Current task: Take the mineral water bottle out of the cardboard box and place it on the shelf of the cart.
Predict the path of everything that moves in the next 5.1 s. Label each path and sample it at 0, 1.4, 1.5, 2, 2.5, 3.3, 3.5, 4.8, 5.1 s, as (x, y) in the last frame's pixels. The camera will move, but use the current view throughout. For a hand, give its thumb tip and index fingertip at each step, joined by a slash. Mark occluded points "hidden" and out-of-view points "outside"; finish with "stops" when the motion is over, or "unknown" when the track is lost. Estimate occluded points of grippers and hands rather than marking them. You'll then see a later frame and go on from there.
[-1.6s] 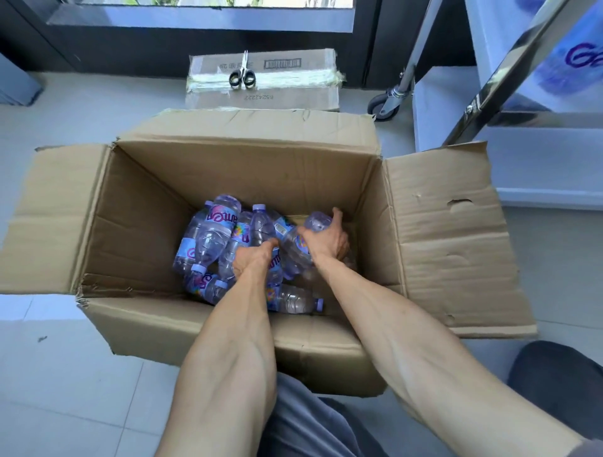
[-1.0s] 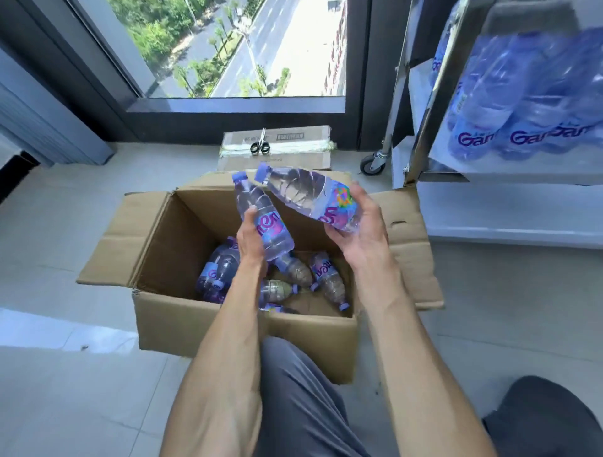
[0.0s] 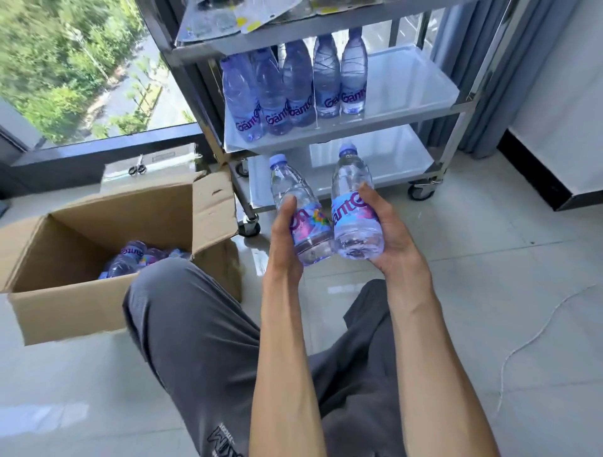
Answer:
clear Ganten water bottle: (301, 212) (396, 138) (423, 142) (379, 171) (343, 184) (326, 118) (319, 83) (329, 77) (330, 75)
clear Ganten water bottle: (355, 204) (466, 113) (490, 123) (439, 160) (386, 159) (379, 101) (358, 76) (354, 65) (357, 62)
left hand: (301, 195)/(319, 202) (377, 139)/(394, 155) (400, 139)/(424, 155) (372, 158)/(397, 168) (344, 177)/(360, 184) (338, 131)/(324, 128) (333, 100)/(318, 98) (337, 90)/(309, 80) (340, 90)/(311, 81)
right hand: (353, 189)/(330, 200) (431, 136)/(407, 145) (456, 135)/(419, 151) (431, 155)/(411, 154) (382, 159)/(384, 167) (364, 125)/(391, 116) (348, 110)/(369, 96) (349, 82)/(371, 65) (349, 80)/(372, 65)

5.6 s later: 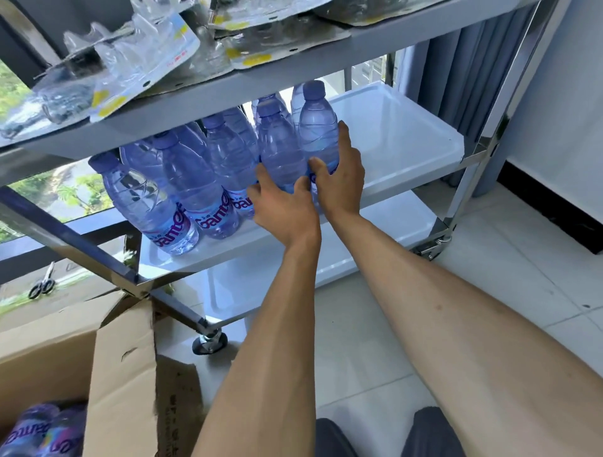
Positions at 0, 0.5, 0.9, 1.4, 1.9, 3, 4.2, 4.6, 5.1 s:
clear Ganten water bottle: (318, 135) (319, 134) (319, 135) (320, 139) (321, 148) stops
clear Ganten water bottle: hidden hidden hidden hidden hidden (120, 408) (39, 431) outside outside
left hand: (301, 174)/(259, 161) (293, 184)/(264, 169) (283, 181)/(273, 190) (282, 188)/(279, 197) (183, 306)/(169, 282) (16, 441)/outside outside outside outside
right hand: (315, 155)/(343, 124) (314, 154)/(344, 121) (317, 172)/(342, 142) (325, 192)/(345, 159) (271, 278)/(288, 251) (104, 428)/(124, 406) outside/(62, 401) outside/(91, 375) outside

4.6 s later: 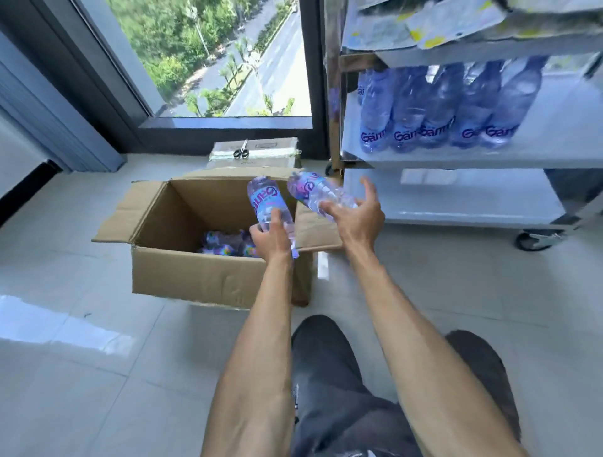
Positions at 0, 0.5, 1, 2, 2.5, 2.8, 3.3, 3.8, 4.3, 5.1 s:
clear Ganten water bottle: (271, 213) (366, 241) (389, 290) (396, 330) (406, 310) (383, 310) (379, 312) (397, 319) (432, 295) (468, 114)
clear Ganten water bottle: (323, 195) (444, 218) (488, 345) (464, 357) (437, 359) (436, 350) (430, 335) (454, 326) (479, 312) (519, 136)
left hand: (275, 209)/(272, 225) (373, 248)/(367, 251) (385, 301)/(403, 292) (386, 310)/(407, 321) (390, 302)/(401, 293) (384, 297)/(396, 299) (378, 313)/(388, 302) (391, 314)/(406, 323) (441, 301)/(431, 299) (488, 121)/(461, 123)
right hand: (323, 203)/(358, 179) (458, 240)/(509, 215) (515, 310)/(504, 308) (482, 321)/(444, 327) (439, 317)/(415, 331) (442, 306)/(422, 321) (434, 316)/(420, 317) (466, 309)/(441, 310) (468, 298)/(458, 297) (501, 137)/(521, 136)

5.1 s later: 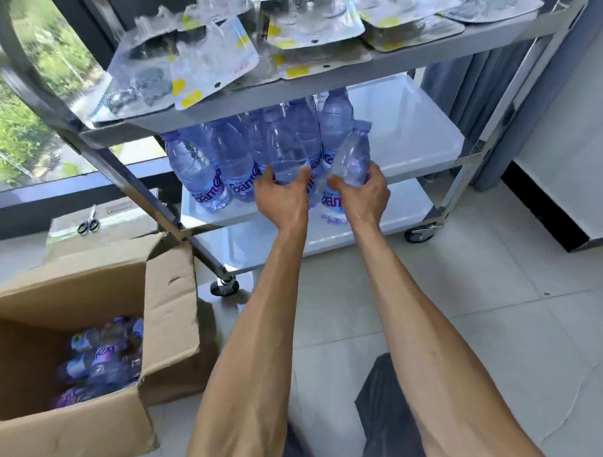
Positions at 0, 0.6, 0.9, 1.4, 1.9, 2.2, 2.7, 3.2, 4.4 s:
clear Ganten water bottle: (287, 158) (290, 149) (289, 153) (298, 149) (297, 147) (296, 146) (295, 146) (297, 142) (296, 136)
clear Ganten water bottle: (347, 172) (332, 150) (338, 143) (338, 125) (335, 119) (336, 120) (335, 122) stops
left hand: (308, 164)/(287, 167) (309, 160)/(288, 162) (309, 165)/(282, 163) (315, 167)/(285, 159) (313, 163)/(284, 156) stops
right hand: (328, 178)/(349, 169) (315, 162)/(335, 143) (323, 160)/(356, 134) (326, 142)/(359, 115) (325, 135)/(355, 110) (320, 143)/(350, 120) (326, 159)/(363, 134) (337, 166)/(348, 153) (338, 169)/(347, 152)

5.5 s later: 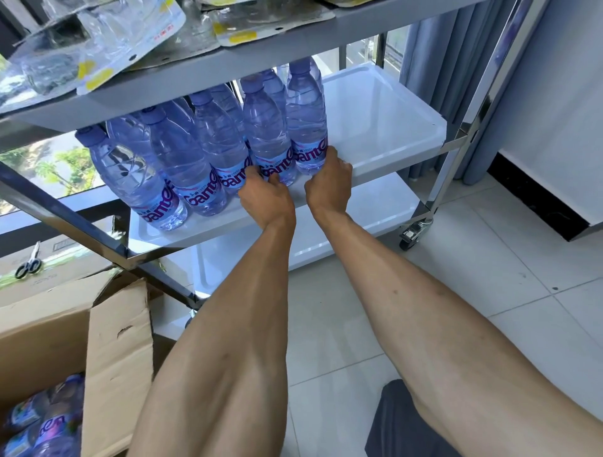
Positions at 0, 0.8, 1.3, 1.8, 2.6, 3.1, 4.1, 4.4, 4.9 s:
clear Ganten water bottle: (57, 424) (57, 424) (48, 421) (40, 419) (71, 427) outside outside outside outside
clear Ganten water bottle: hidden hidden hidden (94, 417) (106, 422) outside outside outside outside
left hand: (269, 175)/(259, 173) (165, 273)/(168, 261) outside (30, 433)/(12, 447) (74, 423)/(60, 445) outside outside outside outside
right hand: (313, 176)/(327, 151) (279, 255)/(289, 227) (26, 383)/(24, 366) (97, 417)/(110, 400) (92, 433)/(109, 399) outside/(3, 357) outside outside outside

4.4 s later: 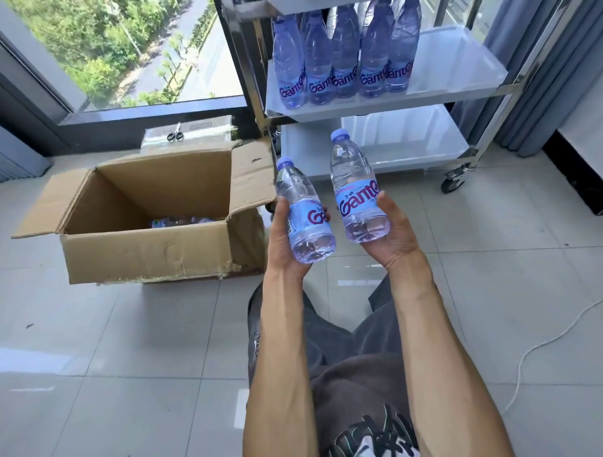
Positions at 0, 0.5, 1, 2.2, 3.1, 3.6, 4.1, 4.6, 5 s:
clear Ganten water bottle: (304, 212) (331, 193) (411, 183) (426, 46) (435, 43) (430, 46) stops
clear Ganten water bottle: (357, 188) (375, 181) (461, 177) (474, 42) (467, 35) (463, 36) (461, 40) stops
left hand: (301, 196)/(321, 202) (332, 174)/(346, 187) (408, 163)/(431, 180) (442, 52)/(422, 49) (439, 63)/(424, 57) (407, 68)/(398, 74) (402, 77)/(392, 77) (354, 133)/(345, 128) (216, 156)/(198, 149)
right hand: (375, 194)/(340, 194) (372, 179)/(360, 183) (450, 175)/(445, 173) (454, 56)/(471, 55) (457, 48)/(471, 41) (453, 50)/(469, 42) (443, 76)/(473, 67) (394, 128)/(401, 122) (264, 140)/(266, 126)

